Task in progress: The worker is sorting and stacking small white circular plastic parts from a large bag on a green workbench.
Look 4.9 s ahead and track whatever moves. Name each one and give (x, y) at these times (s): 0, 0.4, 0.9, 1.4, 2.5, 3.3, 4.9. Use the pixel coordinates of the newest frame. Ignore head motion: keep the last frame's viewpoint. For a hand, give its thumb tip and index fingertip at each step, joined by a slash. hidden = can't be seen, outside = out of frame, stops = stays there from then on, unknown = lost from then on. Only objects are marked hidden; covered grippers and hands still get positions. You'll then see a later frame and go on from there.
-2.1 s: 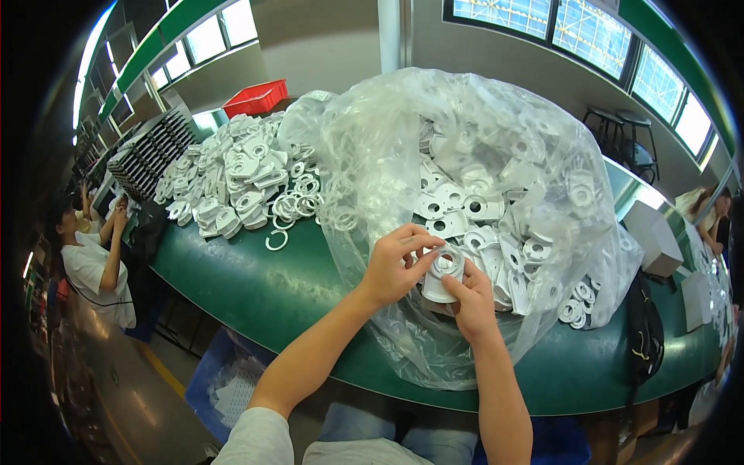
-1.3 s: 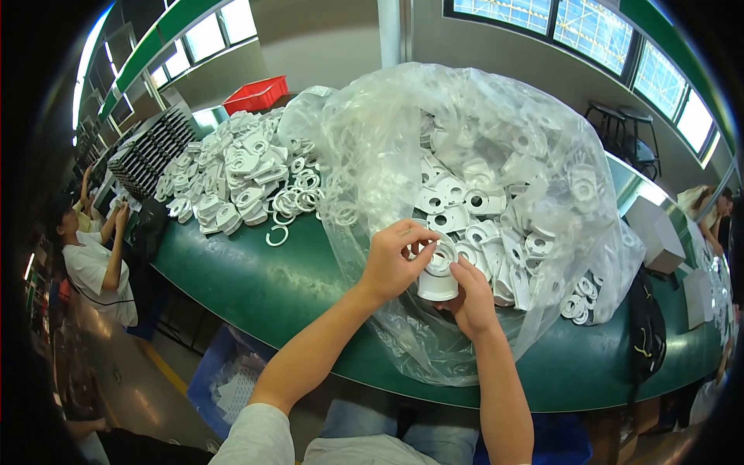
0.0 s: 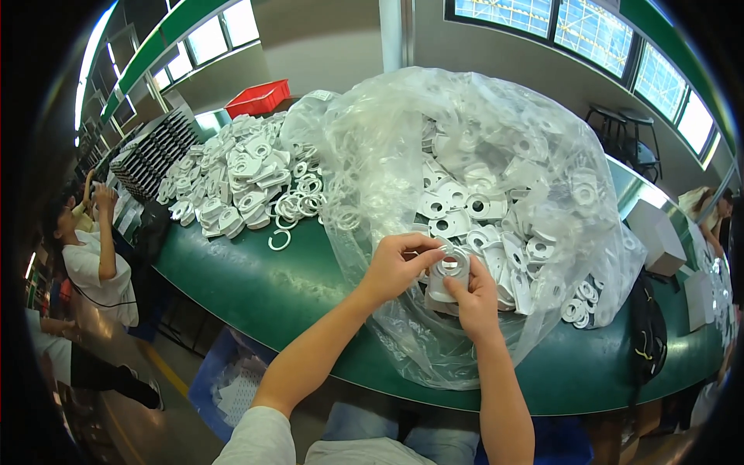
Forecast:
white plastic plate with round hole: (449, 276) (449, 275) (447, 285) (445, 293) (460, 285) (453, 292) (456, 274)
left hand: (438, 254)/(443, 249) (437, 251)/(441, 248) (443, 260)/(451, 253) (445, 269)/(452, 262) (439, 278)/(451, 266) (440, 280)/(450, 270) (448, 277)/(452, 248)
right hand: (447, 278)/(447, 255) (447, 276)/(447, 256) (456, 266)/(445, 266) (456, 268)/(436, 273) (448, 282)/(453, 272) (445, 293)/(450, 285) (471, 265)/(462, 254)

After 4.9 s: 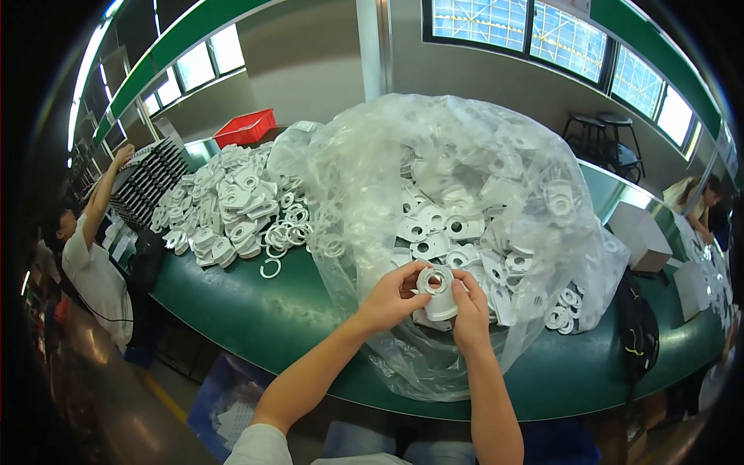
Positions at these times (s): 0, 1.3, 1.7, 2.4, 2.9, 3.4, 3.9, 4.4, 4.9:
white plastic plate with round hole: (438, 293) (284, 267) hidden hidden hidden hidden hidden hidden hidden
white plastic plate with round hole: hidden hidden hidden (428, 310) (441, 283) (446, 285) (446, 289) (438, 291) (435, 307)
white round plastic disc: hidden hidden hidden hidden hidden (576, 312) (420, 255) (412, 272) (403, 291)
left hand: (430, 295)/(433, 268) (272, 254)/(272, 254) (240, 213)/(238, 202) (392, 274)/(397, 268) (529, 323)/(533, 314) (557, 312)/(565, 300) (412, 256)/(415, 244) (421, 276)/(423, 252) (415, 299)/(423, 286)
right hand: (452, 283)/(443, 273) (456, 281)/(444, 281) (447, 286)/(437, 288) (443, 284)/(437, 283) (440, 272)/(424, 266) (473, 269)/(428, 262) (478, 269)/(434, 258) (469, 270)/(423, 276) (443, 285)/(418, 292)

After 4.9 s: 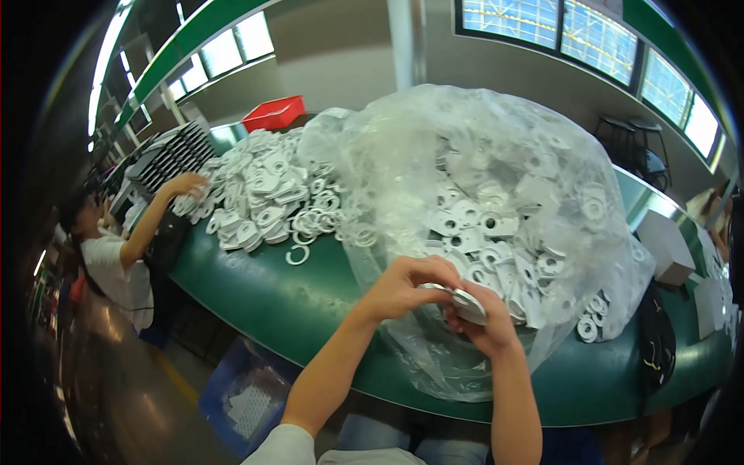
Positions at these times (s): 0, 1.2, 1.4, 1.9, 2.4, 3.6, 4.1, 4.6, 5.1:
white plastic plate with round hole: (465, 305) (450, 292) (450, 292) (445, 298) (443, 301) (462, 288) (465, 289) (459, 300) (460, 296)
white C-shaped plastic ring: (298, 253) (306, 236) (385, 233) (433, 276) (441, 285) hidden hidden hidden hidden
left hand: (446, 296)/(455, 283) (310, 232)/(311, 236) (381, 215)/(385, 217) (438, 260)/(443, 253) (449, 280)/(455, 270) (448, 265)/(452, 262) (453, 270)/(456, 267) (457, 276)/(460, 271) (454, 287)/(463, 270)
right hand: (474, 282)/(449, 289) (461, 285)/(450, 279) (462, 290)/(450, 279) (454, 301)/(448, 281) (452, 312)/(445, 282) (462, 291)/(465, 267) (477, 278)/(462, 273) (469, 281)/(457, 291) (485, 274)/(456, 286)

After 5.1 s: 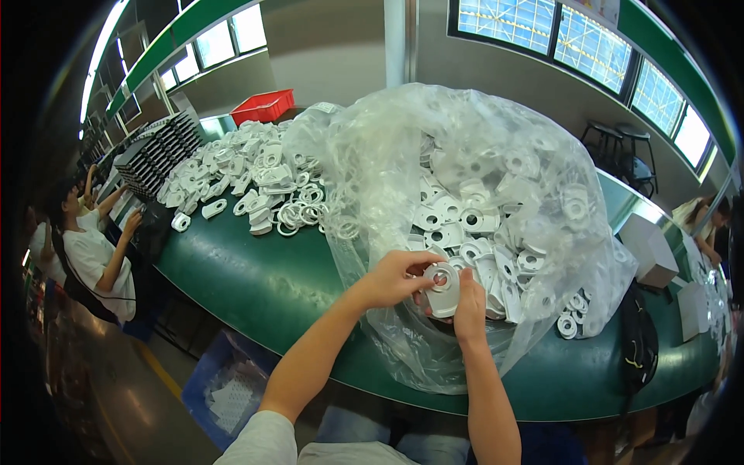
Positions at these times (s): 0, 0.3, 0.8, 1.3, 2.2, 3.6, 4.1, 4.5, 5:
white plastic plate with round hole: (442, 289) (450, 284) (325, 267) hidden hidden hidden hidden hidden hidden
white plastic plate with round hole: hidden hidden hidden hidden (449, 273) (449, 283) (447, 283) (439, 288) (440, 284)
left hand: (435, 280)/(445, 264) (436, 274)/(445, 261) (312, 264)/(319, 250) (272, 182)/(269, 161) (548, 309)/(561, 292) (351, 227)/(351, 219) (299, 207)/(301, 205) (313, 195)/(310, 194) (421, 225)/(424, 223)
right hand: (467, 268)/(437, 279) (451, 288)/(441, 271) (450, 279)/(439, 278) (436, 281)/(429, 286) (448, 261)/(453, 250) (451, 274)/(446, 265) (453, 273)/(447, 266) (446, 278)/(439, 270) (445, 275)/(439, 268)

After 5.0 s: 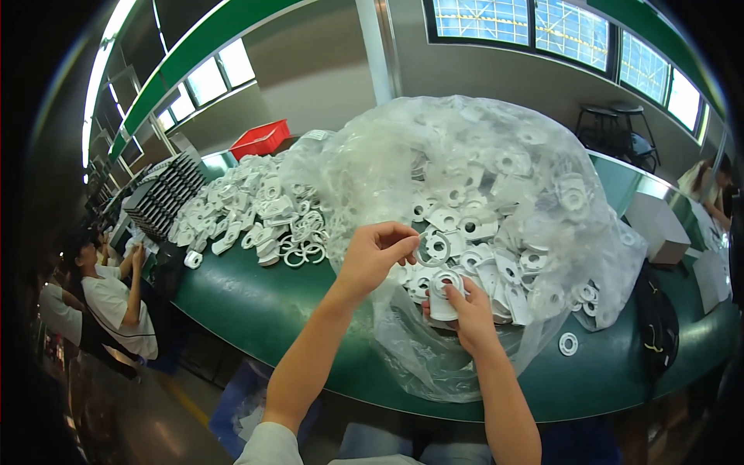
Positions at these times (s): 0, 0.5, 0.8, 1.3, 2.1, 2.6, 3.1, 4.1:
white C-shaped plastic ring: (431, 249) (446, 282) (447, 283) hidden hidden hidden hidden hidden
left hand: (414, 240)/(417, 238) (432, 279)/(433, 274) (432, 279)/(433, 275) (433, 278)/(435, 275) (441, 281)/(444, 274) (440, 278)/(443, 279) (441, 298)/(452, 268) (442, 280)/(441, 285)
right hand: (448, 285)/(441, 279) (475, 274)/(444, 277) (452, 287)/(443, 278) (447, 295)/(444, 276) (460, 279)/(446, 288) (461, 281)/(445, 288) (454, 302)/(449, 275) (455, 287)/(446, 290)

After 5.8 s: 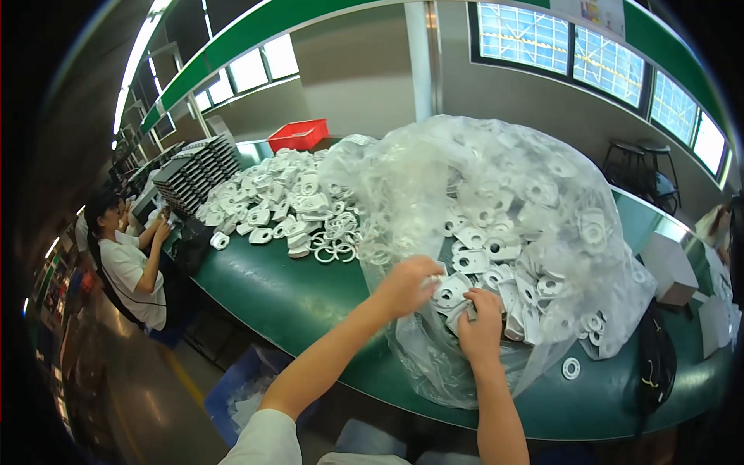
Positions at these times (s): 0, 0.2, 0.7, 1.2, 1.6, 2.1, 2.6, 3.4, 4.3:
white plastic plate with round hole: (462, 316) (458, 312) (471, 284) (460, 289) (469, 296) (463, 303) (466, 301) (462, 301) (461, 305)
white round plastic disc: (571, 369) (571, 369) (571, 369) (561, 356) (474, 286) (466, 292) (468, 290) (463, 291) (462, 295)
white C-shaped plastic ring: hidden hidden hidden hidden hidden hidden (349, 258) (460, 269) (461, 293)
left hand: (428, 282)/(431, 269) (439, 300)/(440, 289) (548, 360)/(557, 351) (540, 359)/(544, 353) (454, 305)/(466, 292) (380, 277)/(389, 267) (339, 248)/(341, 242) (445, 268)/(452, 266) (450, 282)/(455, 276)
right hand: (473, 310)/(473, 298) (470, 312)/(476, 293) (468, 296)/(471, 296) (460, 294)/(459, 295) (468, 298)/(467, 305) (471, 298)/(474, 313) (473, 297)/(473, 309) (483, 294)/(461, 301) (463, 307)/(461, 299)

